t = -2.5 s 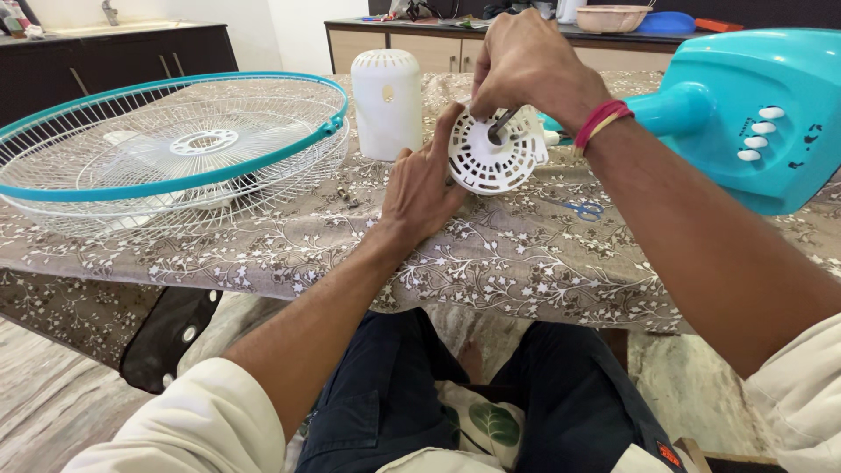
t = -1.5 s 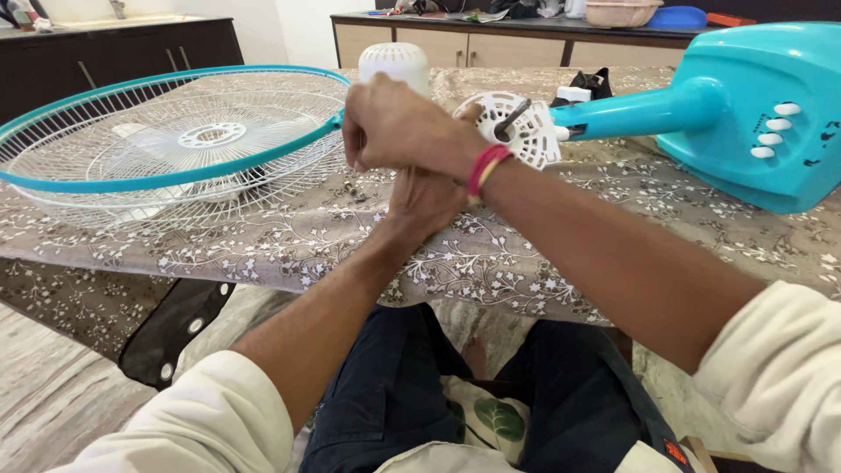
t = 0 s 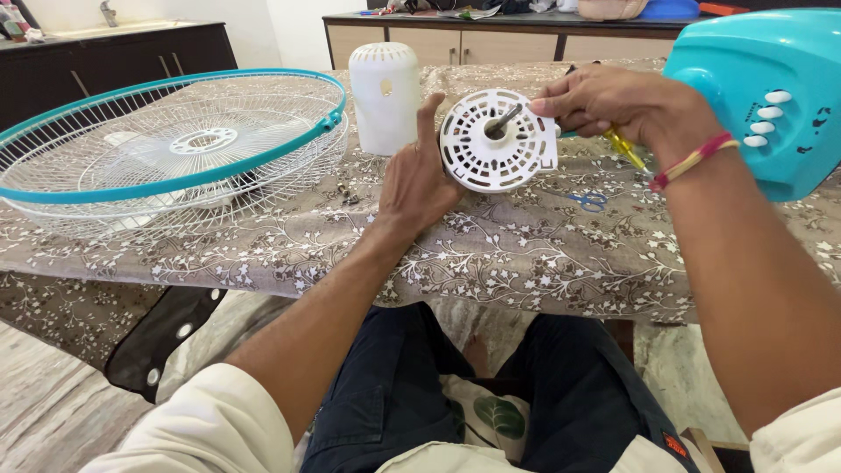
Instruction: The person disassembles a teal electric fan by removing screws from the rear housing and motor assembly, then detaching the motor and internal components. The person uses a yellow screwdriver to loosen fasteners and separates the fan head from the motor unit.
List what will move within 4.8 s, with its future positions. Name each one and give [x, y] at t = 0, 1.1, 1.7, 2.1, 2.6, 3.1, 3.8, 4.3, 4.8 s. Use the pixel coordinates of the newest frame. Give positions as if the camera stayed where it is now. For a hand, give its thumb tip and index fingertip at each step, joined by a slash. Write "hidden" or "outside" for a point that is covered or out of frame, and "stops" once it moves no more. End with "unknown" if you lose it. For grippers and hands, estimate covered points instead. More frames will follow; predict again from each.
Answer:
grey metal fan motor: hidden [474, 146] [464, 165] [476, 156] [473, 154] [454, 156] [451, 159] [449, 158] [445, 156]
round white slotted motor cover: [497, 141] [454, 29] [357, 149] [376, 158] stops
yellow screwdriver: [627, 152] [599, 136] [646, 157] [665, 165] [681, 172] [645, 191] [646, 195] [632, 196] [632, 196]
small white wing knob bolt: [560, 109] [560, 109] [560, 109] [560, 109] [560, 109] [560, 109] [560, 109] [560, 109] [568, 124]
left hand: [475, 167]/[433, 93] [480, 184]/[434, 113] [478, 197]/[438, 161] [484, 195]/[443, 141] [468, 188]/[447, 131] [425, 182]/[437, 127] [420, 189]/[428, 125] [408, 166]/[407, 132] [534, 173]/[533, 143]
right hand: [534, 106]/[538, 120] [492, 28]/[502, 6] [391, 142]/[384, 125] [441, 114]/[436, 98] [619, 89]/[638, 108] [637, 105]/[659, 118] [699, 122]/[701, 137] [665, 121]/[675, 131] [560, 125]/[547, 113]

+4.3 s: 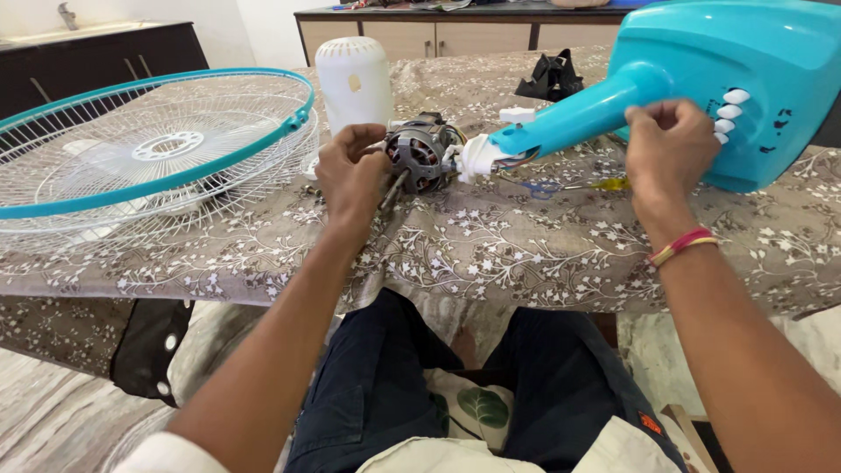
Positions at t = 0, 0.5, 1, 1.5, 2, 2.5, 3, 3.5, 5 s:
left hand: [382, 163]/[380, 129] [507, 166]/[504, 136] [498, 173]/[510, 135] [500, 171]/[499, 143] [506, 167]/[508, 133] [499, 173]/[523, 142] [494, 173]/[512, 126] [494, 168]/[525, 136] [500, 170]/[513, 130]
right hand: [635, 110]/[645, 120] [531, 117]/[517, 106] [522, 101]/[530, 106] [531, 92]/[522, 88] [557, 98]/[514, 94] [526, 115]/[496, 106] [514, 114]/[527, 106] [536, 110]/[523, 95] [508, 100]/[512, 93]

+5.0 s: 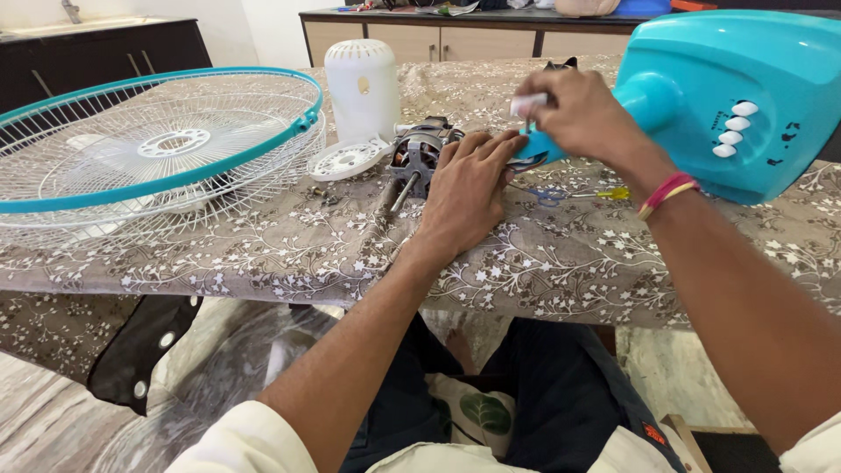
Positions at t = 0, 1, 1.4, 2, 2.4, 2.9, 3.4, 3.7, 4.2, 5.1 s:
teal fan base with neck: [710, 102] [710, 102] [710, 102] [710, 102] [710, 102] [706, 100] [724, 104] [731, 114] [707, 114] [680, 110]
grey metal fan motor: [422, 154] [422, 154] [422, 154] [422, 154] [422, 154] [447, 151] [449, 149] [449, 148] [462, 144] [459, 152]
small white wing knob bolt: [528, 105] [459, 120] [404, 155] [344, 194] [356, 196] stops
left hand: [504, 173]/[519, 134] [434, 124]/[436, 124] [311, 166]/[324, 155] [317, 201]/[328, 191] [327, 178]/[341, 172] [439, 182]/[396, 129] [450, 174]/[414, 131] [449, 178]/[408, 130] [463, 144]/[418, 112] [412, 142]/[394, 117]
right hand: [514, 103]/[517, 96] [484, 130]/[485, 114] [529, 138]/[527, 126] [537, 144]/[534, 138] [611, 128]/[618, 120] [619, 95]/[591, 122] [625, 91]/[613, 110] [619, 96]/[622, 111] [605, 105]/[619, 114] [553, 133]/[553, 151]

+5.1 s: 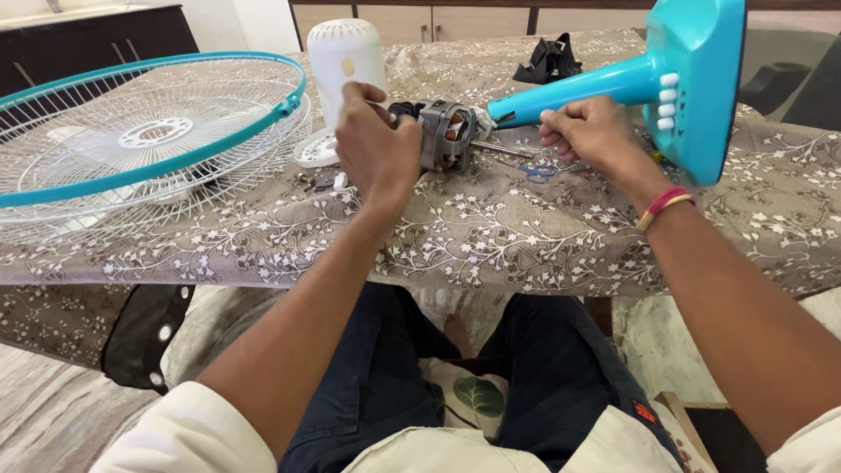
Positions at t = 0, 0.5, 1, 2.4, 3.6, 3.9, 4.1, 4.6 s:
black gearbox cover with white pin: [398, 113] [398, 113] [398, 113] [398, 113] [393, 129] [396, 131] [370, 133] [337, 169]
left hand: [399, 128]/[379, 103] [397, 140]/[382, 126] [382, 157]/[376, 141] [368, 167]/[360, 174] [404, 136]/[378, 106] [385, 117]/[392, 103] [347, 126]/[359, 113] [322, 165]/[329, 155]
right hand: [544, 114]/[546, 133] [543, 161]/[538, 153] [529, 141]/[531, 135] [409, 123]/[408, 98] [427, 182]/[406, 108] [417, 173]/[397, 106] [424, 169]/[408, 107] [417, 172]/[408, 103]

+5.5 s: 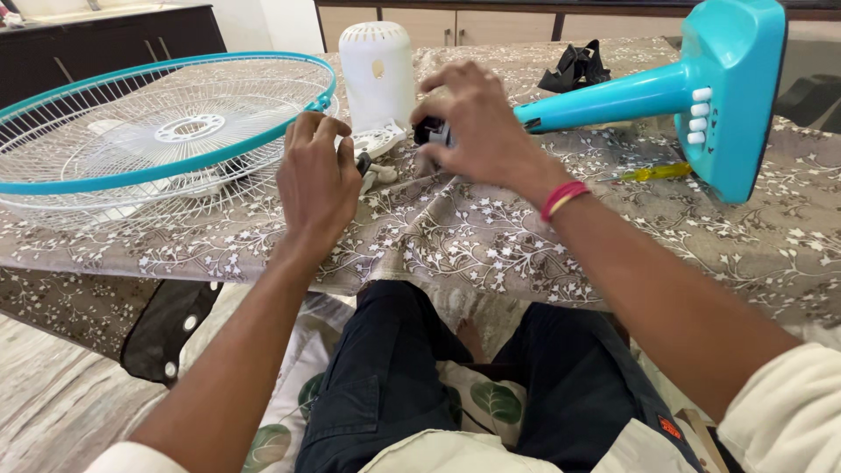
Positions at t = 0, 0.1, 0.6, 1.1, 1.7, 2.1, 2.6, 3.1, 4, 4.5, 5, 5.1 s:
teal fan base with neck: [707, 93] [707, 93] [707, 93] [707, 93] [707, 93] [707, 93] [707, 93] [707, 93] [703, 87] [710, 77] [689, 67] [685, 71]
grey metal fan motor: [447, 134] [457, 139] [464, 139] [465, 131] [466, 120] [465, 105] [453, 104] [469, 99] [449, 104] [452, 97] stops
small blue-handled scissors: hidden hidden [550, 179] [548, 182] [576, 158] [576, 155] [576, 156] [570, 163] [514, 172] [483, 177] stops
left hand: [347, 142]/[345, 137] [343, 139]/[344, 135] [439, 165]/[428, 148] [496, 166]/[436, 110] [469, 108]/[429, 72] [460, 85]/[432, 47] [445, 78]/[438, 71] [473, 96]/[484, 85] [475, 155]/[446, 127] [433, 115]/[427, 116] [403, 97]/[393, 99] [397, 95]/[391, 95]
right hand: [423, 159]/[423, 128] [452, 129]/[449, 105] [563, 174]/[558, 160] [562, 193]/[564, 176] [578, 173]/[590, 162] [581, 171]/[582, 153] [585, 164]/[580, 157] [588, 157]/[572, 156] [674, 49]/outside [728, 84]/[807, 4] [712, 65]/[767, 29] [710, 63]/[762, 31]

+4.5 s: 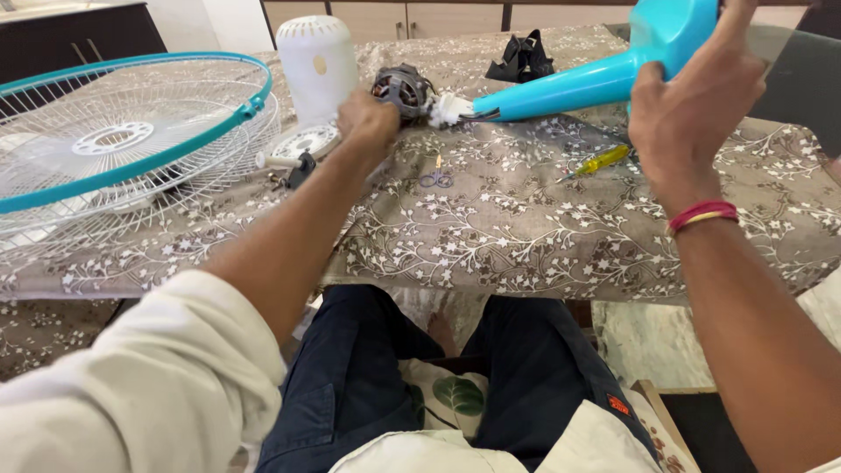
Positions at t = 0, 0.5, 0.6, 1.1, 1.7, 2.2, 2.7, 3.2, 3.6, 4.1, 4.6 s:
teal fan base with neck: [647, 63] [627, 54] [623, 58] [611, 61] [554, 80] [498, 106] [491, 106] [495, 109] [492, 108] [499, 108] [500, 109]
grey metal fan motor: [402, 93] [398, 92] [398, 93] [416, 86] [360, 92] stops
yellow screwdriver: [597, 163] [597, 163] [597, 163] [597, 163] [597, 163] [597, 163] [609, 157] [650, 108] [556, 29] [394, 31] [359, 37]
left hand: [384, 112]/[377, 113] [352, 94]/[343, 98] [346, 93]/[340, 94] [408, 100]/[419, 96] [478, 137]/[456, 72] [423, 145]/[377, 126] [421, 129]/[400, 114] [392, 115]/[406, 126] [396, 116]/[366, 83] [406, 131]/[378, 49] [407, 130]/[379, 51]
right hand: [663, 69]/outside [646, 51]/[694, 13] [644, 49]/[690, 15] [632, 41]/[667, 19] [431, 60]/outside [662, 27]/[635, 18] [607, 167]/[607, 150] [648, 117]/[663, 121] [575, 26]/[583, 6] [421, 25]/[445, 20] [380, 34]/[420, 23]

